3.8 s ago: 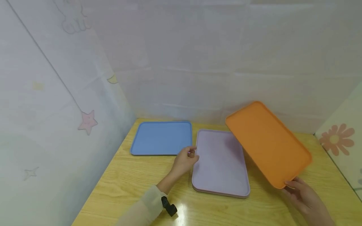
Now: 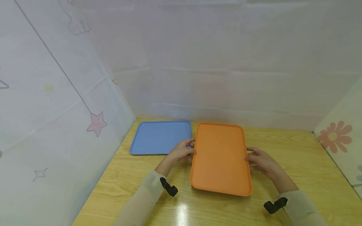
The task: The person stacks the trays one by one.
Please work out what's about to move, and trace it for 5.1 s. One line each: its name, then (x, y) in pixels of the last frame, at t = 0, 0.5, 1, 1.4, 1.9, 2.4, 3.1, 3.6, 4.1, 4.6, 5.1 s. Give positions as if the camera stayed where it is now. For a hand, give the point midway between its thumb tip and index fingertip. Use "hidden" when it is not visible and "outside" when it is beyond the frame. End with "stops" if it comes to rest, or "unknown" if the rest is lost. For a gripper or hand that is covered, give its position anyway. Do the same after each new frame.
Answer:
left hand: (192, 145) (193, 146) (192, 145) (192, 146) (191, 148) (182, 148) (157, 140) (141, 134) (135, 134) (133, 136) (129, 142)

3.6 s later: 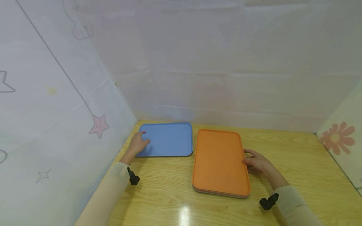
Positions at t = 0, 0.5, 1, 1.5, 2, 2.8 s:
left hand: (143, 135) (136, 136) (135, 138) (131, 143) (128, 142) (123, 143)

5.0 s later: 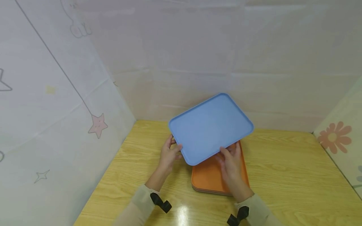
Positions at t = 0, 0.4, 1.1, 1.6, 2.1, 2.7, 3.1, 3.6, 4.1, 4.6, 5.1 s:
blue tray: (211, 128) (214, 127) (211, 137) (212, 150) (211, 158) (214, 157) (216, 156) (217, 156) (219, 156) (220, 158) hidden
left hand: (174, 138) (177, 139) (168, 136) (176, 140) (181, 144) (184, 146) (186, 145) (189, 146) (190, 147) (191, 150) unknown
right hand: (223, 142) (226, 141) (231, 143) (234, 148) (233, 151) (235, 149) (236, 148) (237, 149) (238, 150) (238, 152) unknown

